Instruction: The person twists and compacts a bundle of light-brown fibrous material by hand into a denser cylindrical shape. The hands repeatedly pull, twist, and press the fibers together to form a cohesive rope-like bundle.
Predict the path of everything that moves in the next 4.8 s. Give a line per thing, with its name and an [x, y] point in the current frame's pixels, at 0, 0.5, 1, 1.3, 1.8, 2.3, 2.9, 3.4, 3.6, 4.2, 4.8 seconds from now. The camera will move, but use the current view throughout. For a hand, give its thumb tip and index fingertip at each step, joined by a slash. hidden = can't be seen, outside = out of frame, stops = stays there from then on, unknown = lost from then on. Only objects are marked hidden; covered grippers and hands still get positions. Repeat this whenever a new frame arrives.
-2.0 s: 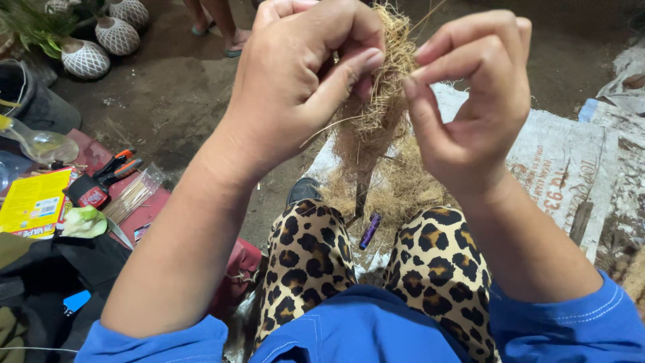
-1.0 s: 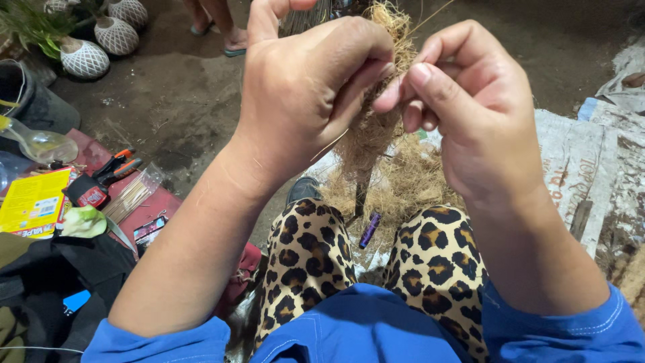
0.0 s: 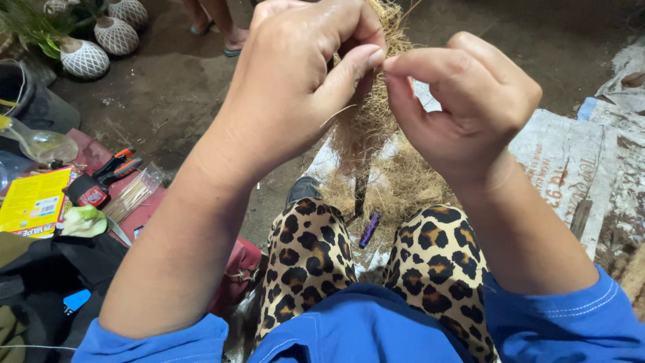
stick wrapped in light-brown coconut fiber: [367, 119] [368, 119] [369, 119] [369, 119] [365, 121] [364, 121] [367, 125] [378, 118] [377, 113] [369, 103] [378, 88]
left hand: [379, 53]/[373, 45] [377, 69]/[362, 66] [378, 78]/[367, 68] [384, 64]/[370, 68] [377, 72]/[364, 66] [381, 70]/[364, 68] [372, 74]/[375, 64] [362, 42]/[363, 49] [349, 42]/[356, 46] [305, 53]/[309, 64] [328, 52]/[333, 53]
right hand: [398, 58]/[402, 62] [389, 68]/[415, 59] [380, 68]/[404, 69] [386, 72]/[411, 77] [386, 77]/[406, 82] [386, 73]/[415, 80] [388, 67]/[411, 80] [395, 75]/[416, 77] [403, 79]/[429, 85] [432, 69]/[457, 81] [412, 68]/[437, 41]

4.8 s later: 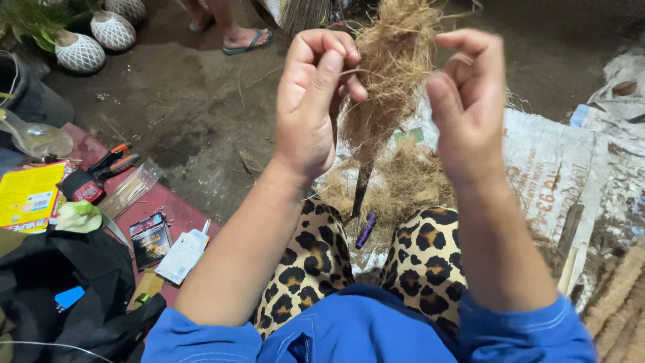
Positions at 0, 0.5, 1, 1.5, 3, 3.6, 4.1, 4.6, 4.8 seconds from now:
stick wrapped in light-brown coconut fiber: [383, 91] [408, 93] [406, 58] [386, 39] [423, 41] [415, 65] [417, 70] [410, 84] [402, 75]
left hand: [335, 53]/[339, 54] [369, 98]/[359, 60] [410, 64]/[399, 26] [389, 40]/outside [407, 24]/outside [389, 41]/[383, 42] [411, 51]/[387, 50] [430, 24]/[408, 17] [411, 11]/[395, 26]
right hand: [418, 72]/[442, 47] [404, 103]/[413, 59] [408, 84]/[400, 29] outside outside [442, 6]/outside [455, 5]/[464, 3] [437, 33]/outside outside

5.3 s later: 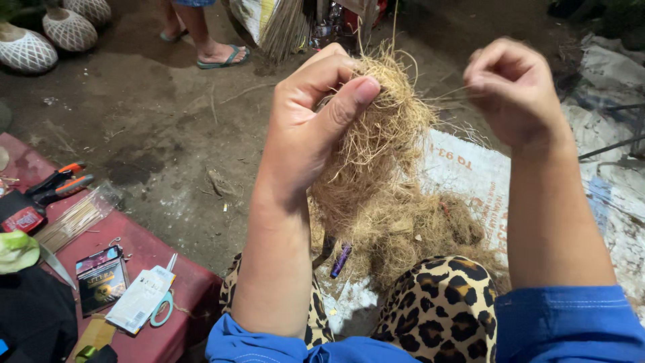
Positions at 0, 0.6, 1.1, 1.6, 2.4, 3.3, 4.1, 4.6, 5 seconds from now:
stick wrapped in light-brown coconut fiber: [375, 141] [377, 144] [385, 145] [373, 136] [382, 143] [390, 152] [371, 137] [370, 141] [376, 129]
left hand: [374, 93]/[365, 110] [385, 94]/[372, 101] [399, 94]/[378, 94] [377, 79]/[353, 92] [393, 92]/[375, 94] [410, 120]/[396, 61] [377, 101]/[382, 67] [394, 106]/[387, 69] [398, 96]/[389, 66]
right hand: [480, 76]/[479, 76] [406, 129]/[429, 114] [427, 106]/[442, 106] [418, 140]/[428, 137] [439, 100]/[434, 69] [419, 108]/[417, 83] [579, 117]/[563, 134] [509, 154]/[522, 184] [441, 215]/[453, 219]

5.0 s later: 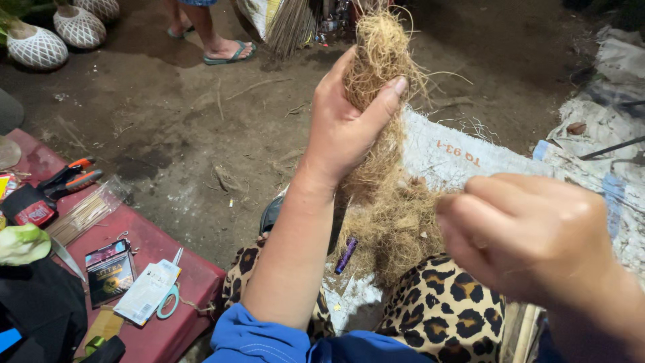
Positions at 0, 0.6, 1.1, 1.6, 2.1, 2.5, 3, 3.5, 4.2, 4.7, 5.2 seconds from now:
stick wrapped in light-brown coconut fiber: [379, 121] [407, 129] [418, 119] [420, 125] [409, 120] [407, 127] [391, 129] [349, 131] [371, 148] [374, 145] [390, 139]
left hand: [401, 88]/[392, 57] [431, 132]/[413, 103] [446, 126]/[443, 100] [457, 136]/[458, 108] [440, 128]/[440, 113] [436, 121]/[418, 68] [413, 125]/[412, 74] [365, 106]/[363, 79] [389, 129]/[391, 83] [398, 127]/[398, 92] [417, 137]/[378, 65]
right hand: [445, 208]/[457, 212] [373, 87]/[371, 88] [393, 33]/[382, 53] [396, 71]/[381, 82] [442, 69]/[412, 75] [462, 83]/[449, 87] [470, 139]/[466, 138] [521, 186]/[520, 185] [400, 123]/[388, 88] [467, 77]/[459, 89] [392, 7]/[395, 12]

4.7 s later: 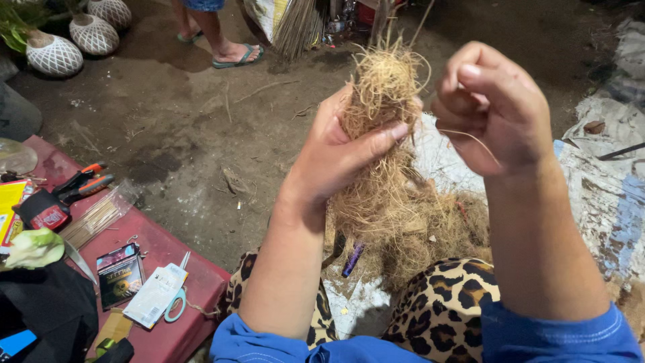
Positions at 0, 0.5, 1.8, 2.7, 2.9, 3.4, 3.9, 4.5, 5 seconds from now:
stick wrapped in light-brown coconut fiber: [379, 151] [395, 145] [407, 150] [398, 120] [402, 115] [426, 104] [434, 107] [448, 116] [426, 139]
left hand: [403, 133]/[403, 97] [423, 143]/[383, 69] [429, 153]/[440, 120] [416, 120]/[409, 68] [417, 113]/[406, 74] [440, 113]/[393, 42] [458, 123]/[417, 52] [468, 117]/[447, 82] [421, 109]/[426, 102]
right hand: [476, 81]/[467, 93] [397, 9]/[400, 14] [392, 94]/[396, 96] [404, 171]/[413, 173] [372, 181]/[373, 182] [389, 163]/[393, 164] [473, 139]/[469, 149] [494, 131]/[484, 143] [491, 136]/[480, 152]

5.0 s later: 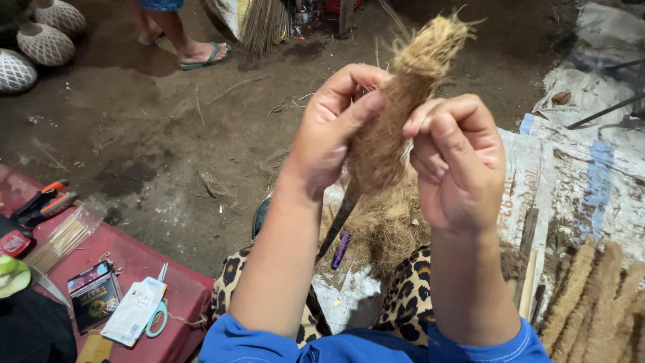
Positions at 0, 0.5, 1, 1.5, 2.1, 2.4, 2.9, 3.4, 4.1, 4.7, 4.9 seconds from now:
stick wrapped in light-brown coconut fiber: [388, 129] [371, 137] [388, 138] [370, 136] [368, 134] [372, 133] [383, 115] [387, 116] [380, 118] [389, 118] [389, 118]
left hand: [380, 99]/[385, 92] [357, 105]/[361, 98] [372, 108]/[378, 104] [353, 97]/[356, 101] [353, 93]/[348, 78] [362, 95]/[372, 99] [400, 112]/[394, 73] [384, 114]/[385, 76] [371, 124]/[363, 104] [377, 130]/[353, 127] [367, 139]/[334, 136]
right hand: [449, 120]/[441, 137] [433, 123]/[422, 143] [421, 134]/[444, 126] [406, 120]/[415, 116] [401, 113]/[406, 105] [408, 107]/[411, 104] [414, 91]/[418, 91] [410, 98]/[414, 82] [396, 94]/[412, 78] [411, 89]/[411, 73] [416, 92]/[415, 75]

